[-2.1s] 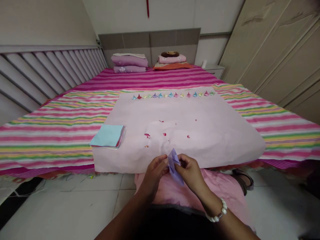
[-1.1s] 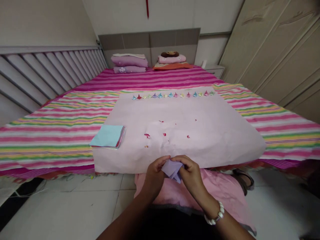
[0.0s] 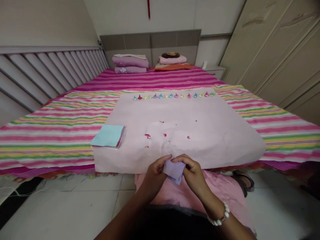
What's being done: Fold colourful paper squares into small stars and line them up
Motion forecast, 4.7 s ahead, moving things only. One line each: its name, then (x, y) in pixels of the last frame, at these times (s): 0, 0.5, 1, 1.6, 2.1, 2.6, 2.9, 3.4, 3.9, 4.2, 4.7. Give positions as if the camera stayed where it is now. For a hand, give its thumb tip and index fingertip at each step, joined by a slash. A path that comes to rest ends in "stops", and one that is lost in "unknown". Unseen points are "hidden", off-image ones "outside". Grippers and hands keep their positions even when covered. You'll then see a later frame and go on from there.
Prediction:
purple origami paper: (174, 170) (171, 175) (170, 165) (175, 155) (172, 157) (173, 156) (173, 157) (171, 158) (172, 161) stops
left hand: (173, 172)/(173, 157) (171, 159)/(169, 162) (165, 154)/(164, 159) (174, 160)/(172, 166) (168, 155)/(167, 160) (171, 157)/(171, 153) (173, 160)/(171, 162) (170, 167)/(163, 146) (167, 168)/(169, 162) (165, 168)/(172, 167) (170, 166)/(172, 166)
right hand: (181, 167)/(172, 163) (177, 168)/(168, 166) (172, 164)/(174, 165) (174, 159)/(173, 154) (175, 158)/(175, 161) (179, 155)/(179, 158) (179, 159)/(179, 144) (178, 164)/(178, 162) (178, 166)/(178, 163) (178, 165)/(177, 160) (182, 162)/(177, 148)

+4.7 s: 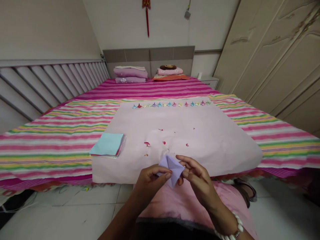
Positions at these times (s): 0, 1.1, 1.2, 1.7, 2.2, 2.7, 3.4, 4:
purple origami paper: (171, 170) (176, 172) (178, 175) (172, 170) (172, 178) (174, 179) (170, 169) (175, 174)
left hand: (170, 175)/(172, 174) (170, 170)/(171, 170) (171, 174)/(171, 173) (153, 157)/(166, 160) (167, 173)/(172, 171) (172, 178)/(173, 178) (174, 171)/(173, 171) (169, 171)/(169, 176)
right hand: (182, 170)/(177, 156) (180, 176)/(173, 157) (177, 178)/(173, 162) (176, 174)/(176, 172) (176, 175)/(176, 171) (179, 175)/(176, 167) (175, 166)/(177, 171) (176, 164)/(174, 171)

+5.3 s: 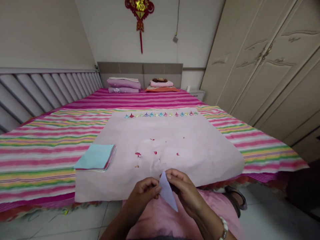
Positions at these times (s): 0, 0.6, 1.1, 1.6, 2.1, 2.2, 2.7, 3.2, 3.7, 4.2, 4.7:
purple origami paper: (167, 191) (162, 185) (162, 177) (163, 184) (161, 184) (160, 184) (162, 190) (158, 181) (161, 173) (161, 175) (157, 175)
left hand: (161, 187)/(160, 192) (159, 182)/(155, 183) (162, 182)/(162, 182) (158, 185)/(161, 180) (156, 186)/(161, 178) (156, 184)/(160, 178) (163, 188)/(161, 176) (159, 179)/(156, 184) (158, 178)/(151, 169) (158, 181)/(153, 176) (160, 182)/(159, 181)
right hand: (166, 174)/(163, 180) (161, 182)/(164, 186) (164, 180)/(162, 183) (169, 181)/(161, 178) (166, 187)/(162, 180) (165, 184)/(161, 181) (163, 182)/(167, 186) (164, 184)/(167, 189) (164, 182)/(167, 188) (162, 185)/(166, 190) (160, 186)/(162, 189)

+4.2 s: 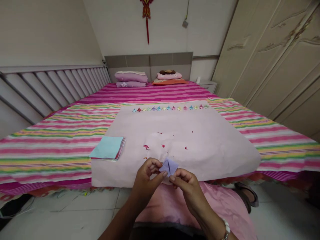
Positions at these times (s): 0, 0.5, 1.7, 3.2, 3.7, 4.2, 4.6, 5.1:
purple origami paper: (169, 167) (166, 167) (170, 175) (174, 178) (170, 175) (171, 181) (169, 179) (168, 175)
left hand: (166, 172)/(161, 168) (168, 173)/(167, 172) (167, 177)/(172, 176) (172, 181)/(174, 181) (171, 177)/(174, 175) (167, 177)/(172, 175) (171, 180)/(169, 180) (168, 168)/(169, 174)
right hand: (170, 176)/(174, 181) (168, 177)/(171, 180) (175, 177)/(174, 174) (176, 180)/(177, 177) (174, 177)/(176, 176) (177, 179)/(177, 175) (174, 177)/(172, 170) (171, 172)/(173, 177)

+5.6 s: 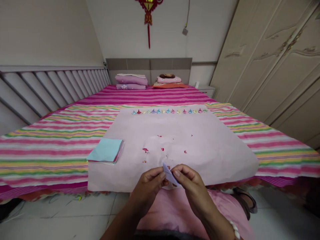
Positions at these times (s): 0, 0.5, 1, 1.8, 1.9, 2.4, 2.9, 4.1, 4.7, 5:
left hand: (168, 173)/(172, 172) (166, 176)/(159, 178) (169, 176)/(170, 174) (171, 186)/(177, 178) (173, 188)/(176, 177) (170, 177)/(165, 163) (172, 175)/(169, 181) (171, 179)/(167, 177) (169, 180)/(168, 179) (168, 179)/(170, 182)
right hand: (174, 170)/(172, 177) (173, 173)/(171, 173) (170, 175)/(169, 175) (174, 177)/(170, 175) (173, 177)/(170, 175) (168, 184)/(170, 178) (165, 186)/(168, 191) (170, 182)/(174, 175) (170, 180)/(172, 179) (173, 183)/(174, 180)

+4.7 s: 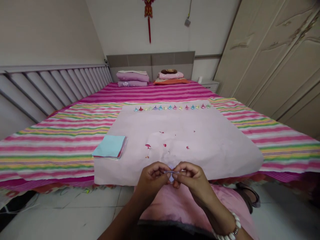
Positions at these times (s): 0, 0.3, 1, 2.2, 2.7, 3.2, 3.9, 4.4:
left hand: (171, 173)/(170, 172) (170, 173)/(172, 176) (174, 175)/(168, 165) (173, 176)/(176, 184) (172, 172)/(170, 173) (171, 174)/(171, 173) (171, 174)/(168, 173) (170, 177)/(171, 167)
right hand: (172, 174)/(174, 173) (175, 176)/(176, 174) (173, 171)/(174, 164) (175, 174)/(174, 176) (170, 174)/(172, 173) (172, 175)/(175, 174) (175, 178)/(172, 168) (174, 174)/(174, 173)

